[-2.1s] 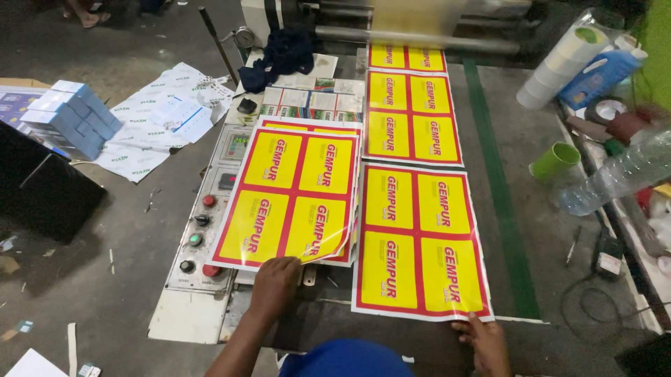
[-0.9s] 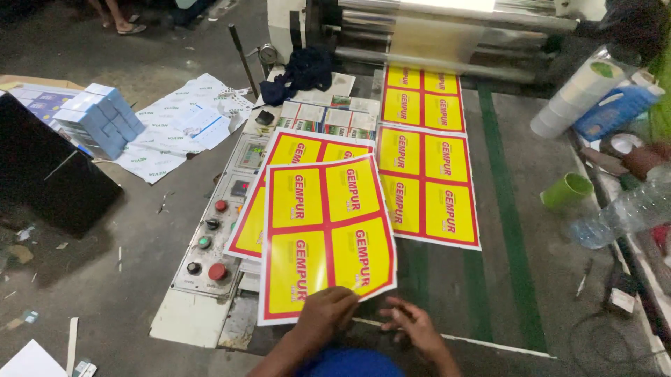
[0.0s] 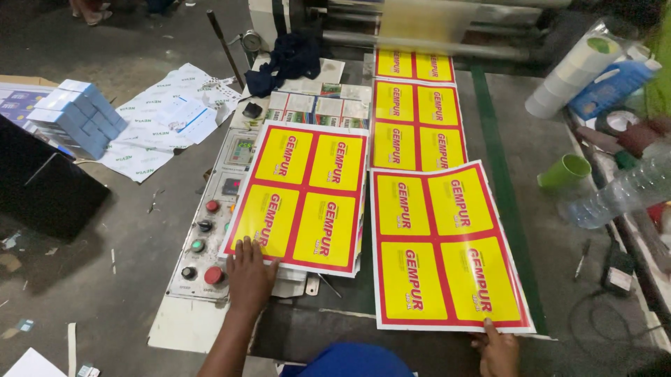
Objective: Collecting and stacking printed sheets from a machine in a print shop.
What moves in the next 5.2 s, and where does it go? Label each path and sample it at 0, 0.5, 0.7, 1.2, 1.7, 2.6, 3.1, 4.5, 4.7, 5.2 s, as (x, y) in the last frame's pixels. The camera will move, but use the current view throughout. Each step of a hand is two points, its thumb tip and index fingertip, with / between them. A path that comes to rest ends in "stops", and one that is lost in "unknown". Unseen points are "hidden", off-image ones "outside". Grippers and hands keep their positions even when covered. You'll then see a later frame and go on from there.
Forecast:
yellow and red GEMPUR sheet: (435, 240) (439, 238) (440, 227) (430, 191) (423, 141) (427, 90) (427, 90) (427, 90) (427, 90) hidden
yellow and red GEMPUR sheet: (304, 190) (304, 190) (308, 179) (323, 174) (345, 159) (398, 202) (429, 195) (411, 62) stops
yellow and red GEMPUR sheet: hidden hidden hidden hidden hidden (297, 185) (308, 191) (414, 213) (437, 217) (429, 177)
left hand: (278, 261)/(253, 239) (280, 262)/(261, 244) (292, 275)/(268, 249) (271, 268)/(271, 256) (274, 270)/(274, 259) (380, 305)/(374, 278) (318, 275)/(316, 254) (340, 273)/(325, 245) (324, 281)/(322, 256) (317, 274)/(319, 261)
right hand: (487, 319)/(488, 316) (492, 318)/(491, 316) (489, 309)/(488, 309) (464, 258)/(462, 256) (444, 189)/(442, 187) (420, 274)/(422, 272) (449, 255)/(451, 252) (458, 296)/(453, 297) (480, 306)/(478, 306) (457, 254)/(455, 251)

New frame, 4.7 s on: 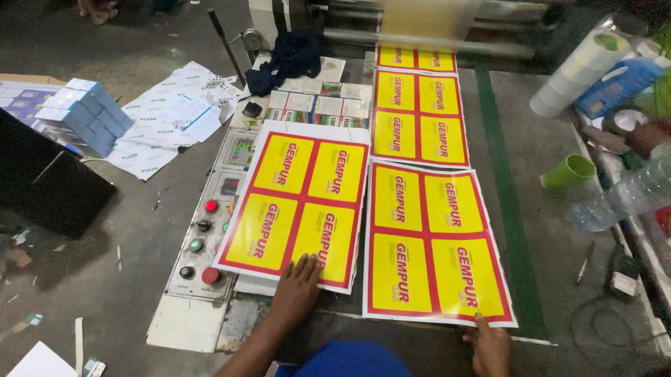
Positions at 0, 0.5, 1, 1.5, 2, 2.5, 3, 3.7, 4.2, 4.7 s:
yellow and red GEMPUR sheet: (426, 236) (413, 198) (377, 179) stops
yellow and red GEMPUR sheet: (302, 199) (300, 201) (306, 218) (338, 239) (428, 251) (415, 247) (415, 187) (422, 139) (423, 111) (455, 32)
yellow and red GEMPUR sheet: hidden hidden hidden (266, 212) (266, 212) (276, 230) (289, 216) (344, 224) (358, 208) (379, 163)
left hand: (319, 288)/(317, 263) (311, 283)/(313, 269) (330, 294)/(327, 291) (365, 336)/(365, 319) (316, 297)/(298, 261) (297, 288)/(296, 280) (294, 290)/(295, 282) (345, 293)/(346, 279) (315, 290)/(312, 286) (353, 274)/(354, 265)
right hand: (479, 314)/(477, 314) (456, 261)/(454, 257) (413, 288)/(410, 281) (395, 318)/(391, 310) (484, 340)/(482, 336) (465, 323)/(464, 319) (453, 245)/(450, 242) (380, 278)/(373, 274) (409, 174)/(421, 162) (389, 252)/(385, 242)

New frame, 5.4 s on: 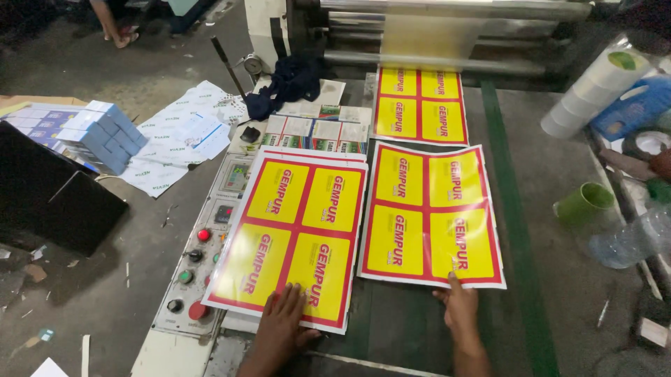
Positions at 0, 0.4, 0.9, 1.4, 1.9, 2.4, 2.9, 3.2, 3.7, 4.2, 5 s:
yellow and red GEMPUR sheet: (426, 209) (418, 182) (403, 104) (403, 104) (403, 104) (403, 104) (403, 104) (403, 104) (403, 104) hidden hidden
yellow and red GEMPUR sheet: (296, 228) (293, 237) (305, 239) (362, 272) (381, 271) (373, 177) stops
yellow and red GEMPUR sheet: hidden hidden hidden (289, 231) (288, 240) (281, 247) (322, 260) (373, 261) (419, 277) (412, 227) (437, 122)
yellow and red GEMPUR sheet: hidden hidden hidden hidden hidden hidden (246, 230) (246, 230) (289, 240) (278, 249) (340, 282)
left hand: (316, 332)/(304, 292) (287, 334)/(292, 317) (334, 319)/(338, 305) (329, 325)/(326, 301) (292, 326)/(291, 316) (268, 309)/(265, 302) (354, 359)/(359, 339) (323, 340)/(321, 317) (287, 325)/(289, 314) (276, 324)/(275, 312) (347, 364)/(347, 342)
right hand: (452, 273)/(452, 269) (437, 231)/(436, 229) (382, 305)/(377, 296) (446, 322)/(445, 320) (468, 309)/(468, 308) (460, 281)/(458, 277) (368, 337)/(357, 335) (438, 344)/(434, 340) (477, 361)/(474, 356) (463, 294)/(460, 291) (414, 356)/(409, 352)

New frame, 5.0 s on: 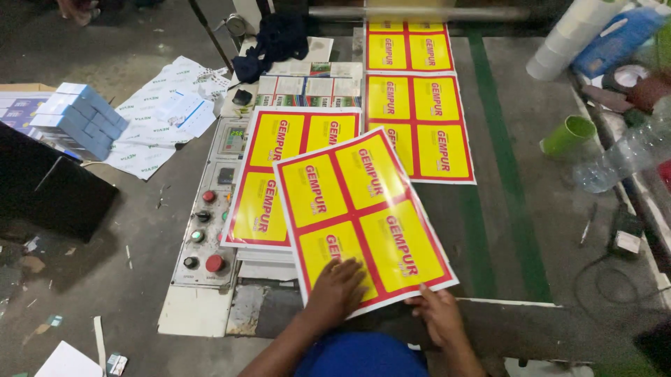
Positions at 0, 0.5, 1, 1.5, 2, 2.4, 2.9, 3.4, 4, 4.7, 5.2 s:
yellow and red GEMPUR sheet: (353, 215) (428, 224) (417, 190) (401, 35) stops
yellow and red GEMPUR sheet: (275, 162) (301, 182) (299, 184) (343, 220) (406, 238) (479, 234) (465, 218) (393, 42) stops
yellow and red GEMPUR sheet: hidden hidden hidden (289, 166) (289, 166) (289, 166) (320, 187) (309, 185) (350, 202) (432, 218) (412, 195)
yellow and red GEMPUR sheet: hidden hidden hidden hidden hidden hidden hidden hidden (279, 176) (298, 180) (298, 181)
left hand: (365, 294)/(363, 275) (311, 275)/(308, 260) (300, 260)/(299, 251) (369, 299)/(369, 289) (391, 292)/(391, 271) (336, 261)/(321, 233) (327, 267)/(326, 256) (329, 259)/(327, 250) (398, 297)/(397, 283) (326, 270)/(323, 252) (319, 251)/(316, 248)
right hand: (423, 286)/(418, 283) (489, 309)/(486, 310) (467, 255)/(463, 253) (410, 299)/(404, 288) (451, 298)/(446, 295) (501, 306)/(495, 304) (470, 290)/(465, 286) (461, 263)/(453, 262) (425, 278)/(422, 276) (503, 316)/(500, 315) (482, 275)/(479, 275)

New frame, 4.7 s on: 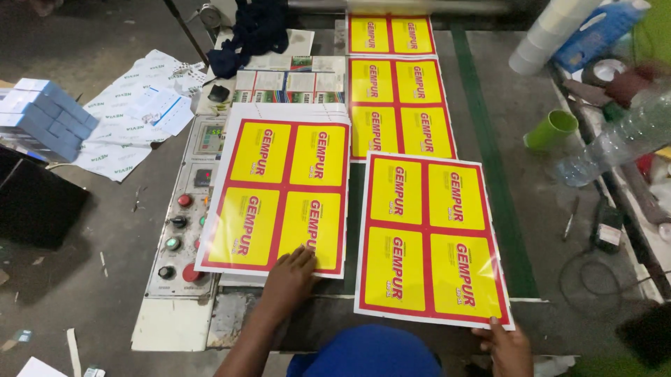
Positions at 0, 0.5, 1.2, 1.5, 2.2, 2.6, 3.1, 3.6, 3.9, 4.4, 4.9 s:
yellow and red GEMPUR sheet: (426, 229) (407, 206) (390, 52) stops
yellow and red GEMPUR sheet: (284, 187) (285, 192) (323, 218) (338, 224) (428, 236) (409, 223) (378, 32) stops
yellow and red GEMPUR sheet: hidden hidden (250, 182) (250, 182) (284, 184) (285, 189) (293, 200) (346, 227) (393, 220) (422, 236) (405, 212)
yellow and red GEMPUR sheet: hidden hidden hidden hidden hidden hidden hidden (269, 193) (269, 193) (281, 195) (278, 215)
left hand: (316, 279)/(312, 260) (309, 261)/(305, 258) (391, 299)/(382, 287) (374, 296)/(372, 280) (304, 264)/(306, 252) (309, 250)/(304, 248) (329, 273)/(329, 263) (384, 305)/(380, 291) (324, 264)/(318, 250) (298, 261)/(299, 251) (304, 253)/(300, 250)
right hand: (493, 317)/(489, 315) (472, 276)/(468, 276) (396, 294)/(391, 281) (420, 284)/(416, 280) (496, 315)/(492, 310) (470, 294)/(467, 289) (446, 289)/(441, 282) (415, 292)/(411, 285) (458, 294)/(455, 291) (482, 313)/(481, 309) (460, 278)/(458, 274)

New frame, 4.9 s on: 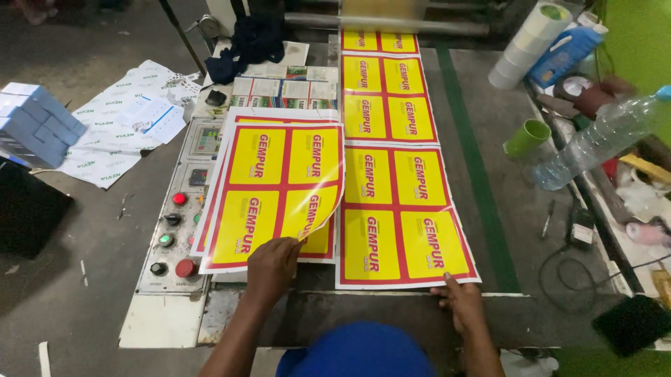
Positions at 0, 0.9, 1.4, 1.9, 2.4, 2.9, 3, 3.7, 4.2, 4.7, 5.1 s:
yellow and red GEMPUR sheet: (395, 207) (376, 56) (376, 56) (376, 56) (376, 56) (376, 56) (376, 56) (376, 56) (376, 56) (376, 56) hidden
yellow and red GEMPUR sheet: (283, 188) (333, 231) (402, 230) (396, 222) (389, 169) stops
yellow and red GEMPUR sheet: hidden (258, 181) (276, 175) (277, 177) (276, 186) (319, 216) (317, 221) (409, 240) (392, 241) (381, 207) (381, 207)
yellow and red GEMPUR sheet: hidden hidden hidden hidden hidden (246, 160) (246, 160) (279, 184) (268, 190) (271, 213) (311, 227)
left hand: (298, 247)/(294, 244) (356, 296)/(355, 281) (295, 259)/(289, 248) (283, 236)/(279, 233) (283, 243)/(278, 238) (375, 299)/(370, 288) (372, 304)/(369, 289) (292, 265)/(290, 251) (268, 242)/(264, 241) (272, 270)/(268, 263) (357, 308)/(359, 293)
right hand: (448, 275)/(445, 272) (411, 285)/(411, 279) (470, 309)/(474, 306) (461, 309)/(463, 307) (455, 272)/(449, 278) (385, 282)/(376, 281) (386, 284)/(380, 283) (467, 317)/(469, 310) (453, 309)/(452, 304) (435, 279)/(431, 279) (373, 297)/(365, 294)

